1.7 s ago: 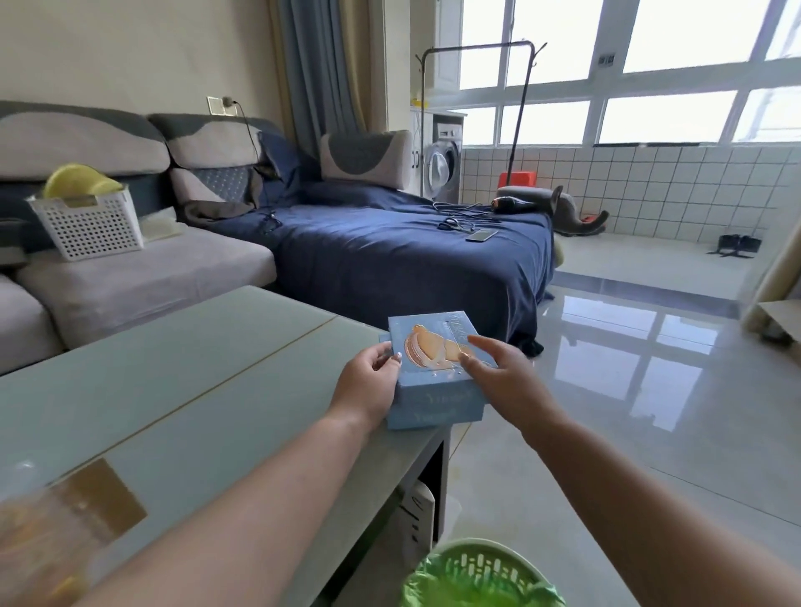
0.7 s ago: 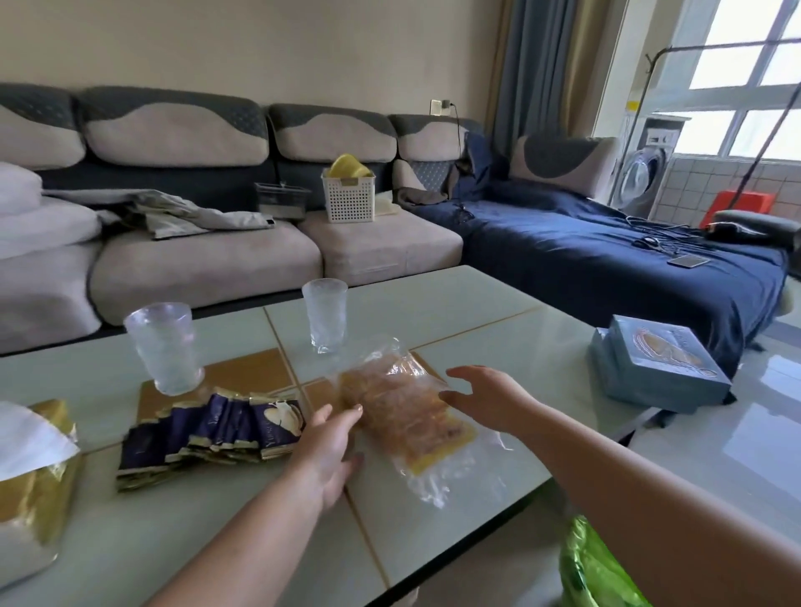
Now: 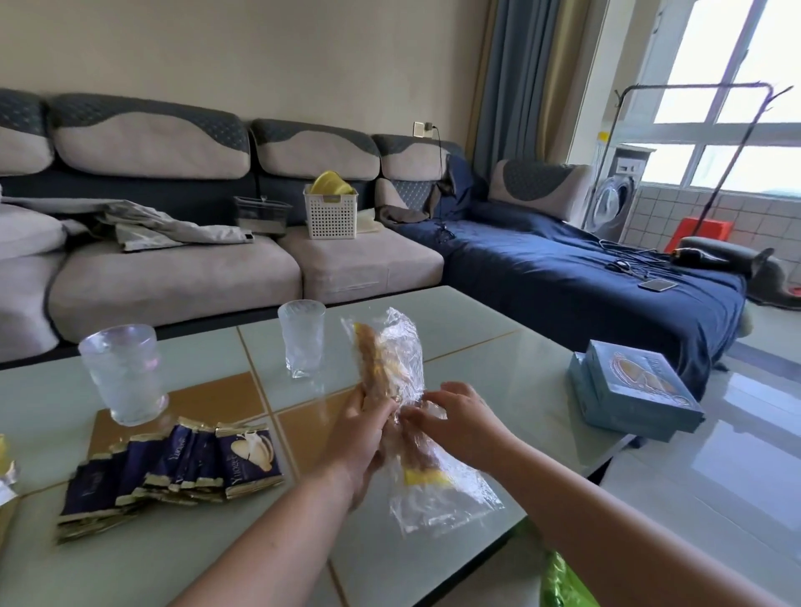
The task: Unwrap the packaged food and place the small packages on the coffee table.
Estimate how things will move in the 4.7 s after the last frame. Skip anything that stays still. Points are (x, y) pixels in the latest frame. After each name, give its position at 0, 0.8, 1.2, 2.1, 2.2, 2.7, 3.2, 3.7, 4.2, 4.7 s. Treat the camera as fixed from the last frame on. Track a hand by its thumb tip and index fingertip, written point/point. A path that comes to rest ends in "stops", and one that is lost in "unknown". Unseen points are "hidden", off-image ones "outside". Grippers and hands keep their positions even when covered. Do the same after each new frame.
clear plastic bag: (411, 423) (510, 403) (471, 405) (445, 397) (457, 372) (486, 316) (509, 321) (534, 374) (599, 333) (564, 279)
strip of orange snack packets: (400, 400) (501, 387) (465, 388) (432, 391) (420, 393) (416, 359) (444, 366) (471, 424) (474, 448) (403, 405)
left hand: (400, 400)/(401, 381) (441, 359)/(407, 350) (440, 363)/(469, 385) (416, 337)/(438, 347) (411, 347)/(414, 348) (399, 323)/(413, 312) (419, 326)/(451, 324) (421, 342)/(448, 373) (458, 400)/(498, 435) (383, 383)/(399, 379)
right hand: (403, 405)/(415, 399) (549, 384)/(541, 401) (511, 380)/(500, 372) (493, 314)/(475, 319) (530, 291)/(508, 293) (632, 284)/(625, 275) (595, 305)/(610, 251) (578, 241)/(584, 193) (643, 193)/(634, 154) (716, 194)/(714, 199)

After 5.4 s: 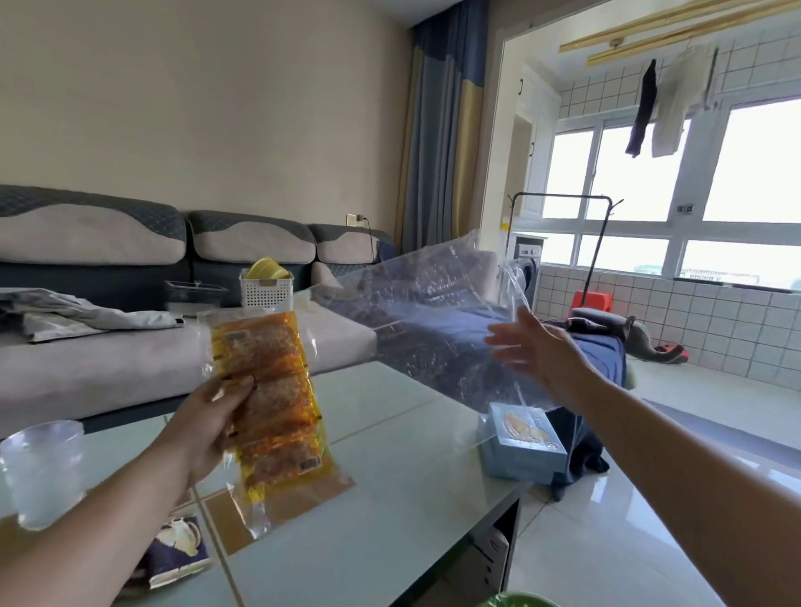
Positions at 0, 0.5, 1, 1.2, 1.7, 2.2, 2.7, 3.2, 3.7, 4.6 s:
clear plastic bag: (400, 332) (387, 403) (382, 429) (379, 418) (367, 398) (340, 395) (222, 334) (96, 327) (83, 341) (308, 342)
strip of orange snack packets: (273, 400) (268, 386) (304, 388) (309, 379) (344, 416) (377, 428) (404, 396) (372, 417) (357, 488) (338, 521)
left hand: (253, 378)/(255, 370) (282, 348)/(272, 339) (320, 347)/(312, 343) (329, 336)/(322, 328) (318, 315)/(321, 318) (269, 316)/(277, 317) (87, 311)/(85, 309) outside outside (181, 376)/(190, 375)
right hand: (510, 313)/(488, 330) (434, 429)/(412, 410) (422, 421)/(397, 432) (423, 420)/(387, 426) (399, 433)/(381, 438) (414, 413)/(398, 413) (432, 387)/(430, 394) (393, 412)/(393, 422) (377, 462)/(380, 477) (358, 379)/(382, 382)

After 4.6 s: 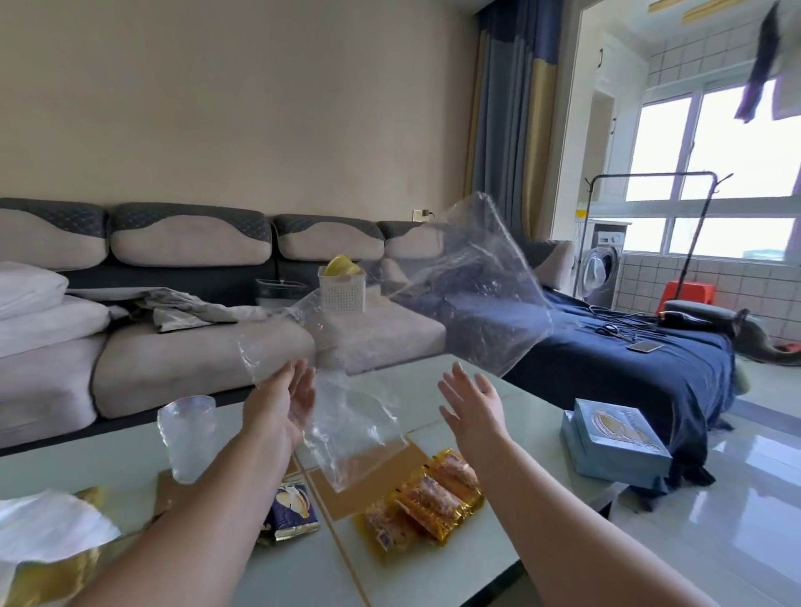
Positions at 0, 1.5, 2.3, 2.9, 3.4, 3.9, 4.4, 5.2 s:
clear plastic bag: (400, 332) (544, 444) (653, 559) outside outside outside outside outside
left hand: (296, 360)/(302, 359) (411, 413)/(425, 406) (485, 437)/(491, 424) (670, 581)/(671, 557) outside outside outside/(654, 601) (635, 450)/(619, 434)
right hand: (449, 368)/(468, 372) (636, 438)/(609, 407) (734, 466)/(724, 509) outside outside outside outside/(706, 598) (664, 445)/(654, 441)

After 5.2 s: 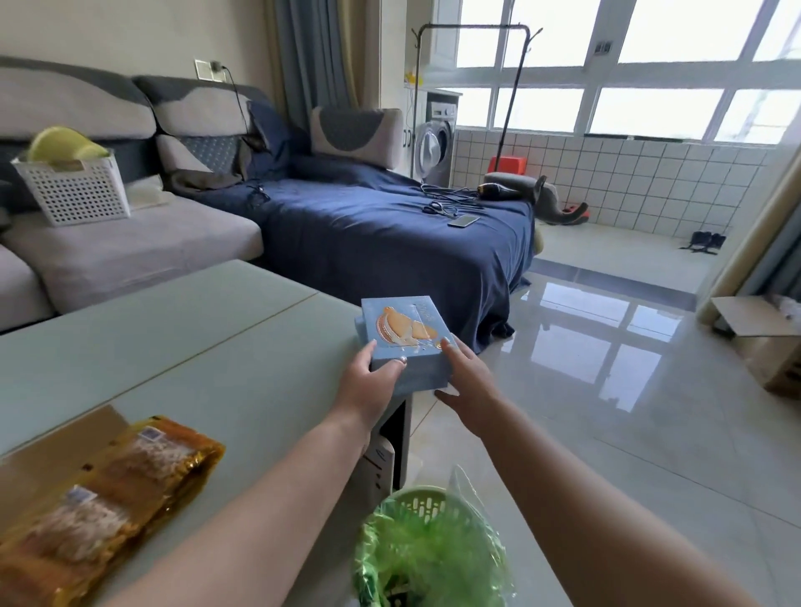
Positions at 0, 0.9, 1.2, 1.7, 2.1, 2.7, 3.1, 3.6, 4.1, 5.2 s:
light blue snack box: (405, 342) (442, 572) (452, 580) (437, 590) (410, 591) stops
left hand: (404, 357)/(393, 336) outside (444, 586)/(436, 564) (424, 590)/(428, 579) (383, 561)/(386, 544) outside unknown
right hand: (442, 338)/(434, 333) (458, 525)/(456, 525) (430, 523)/(449, 539) (410, 537)/(438, 560) (388, 513)/(390, 493) outside outside outside outside outside

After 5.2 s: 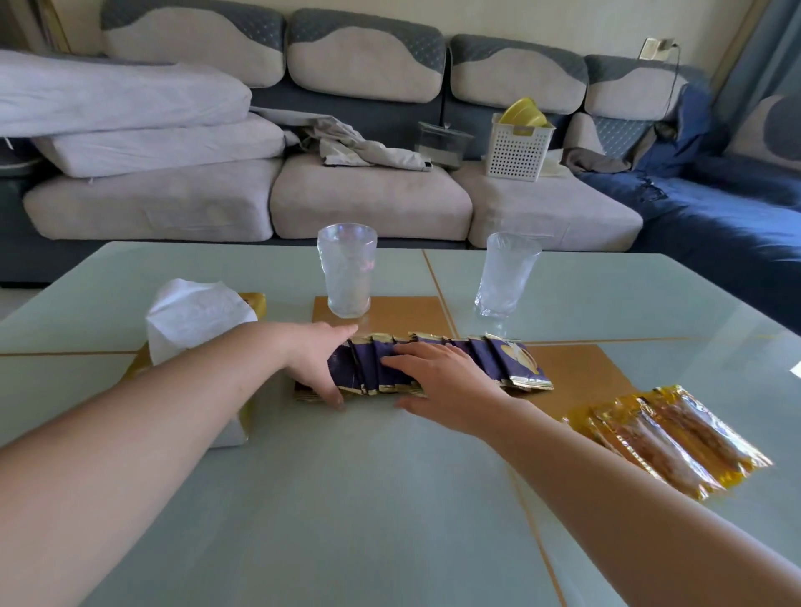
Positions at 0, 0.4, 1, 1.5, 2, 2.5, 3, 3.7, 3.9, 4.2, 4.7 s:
strip of orange snack packets: (670, 441) (670, 441) (670, 441) (670, 441) (639, 470) (483, 503) (482, 510) (494, 456) (436, 503) (397, 521) (421, 534)
left hand: (347, 409)/(356, 319) (350, 401)/(348, 319) (390, 401)/(394, 314) (609, 452)/(605, 393) (640, 538)/(630, 451) (405, 513)/(451, 475) outside/(433, 438) (383, 445)/(421, 351) (325, 483)/(364, 398) (280, 501)/(323, 420) (330, 514)/(334, 412)
right hand: (393, 397)/(381, 352) (389, 388)/(389, 365) (407, 395)/(404, 357) (710, 389)/(696, 376) (690, 476)/(682, 428) (538, 520)/(539, 436) (555, 479)/(528, 404) (571, 406)/(562, 359) (508, 461)/(489, 426) (540, 479)/(502, 422) (571, 513)/(549, 450)

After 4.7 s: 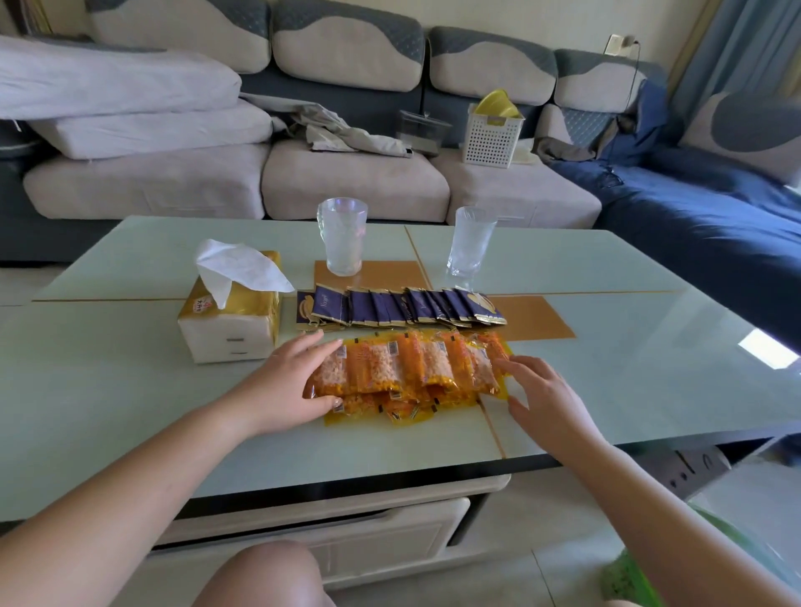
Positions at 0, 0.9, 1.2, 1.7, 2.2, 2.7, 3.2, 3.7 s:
strip of orange snack packets: (403, 364) (405, 340) (408, 342) (403, 347) stops
strip of orange snack packets: (398, 404) (398, 404) (398, 404) (398, 387) (415, 383) (395, 296) (401, 343) (421, 350)
left hand: (340, 396)/(340, 331) (291, 370)/(335, 344) (328, 370)/(346, 335) (341, 396)/(347, 393) (355, 350)/(368, 331) (324, 309)/(335, 304) (338, 376)/(347, 351) (365, 380)/(372, 356)
right hand: (508, 398)/(495, 358) (497, 350)/(488, 332) (481, 373)/(475, 342) (448, 387)/(444, 383) (478, 376)/(464, 356) (485, 302)/(457, 295) (464, 363)/(440, 343) (485, 371)/(459, 348)

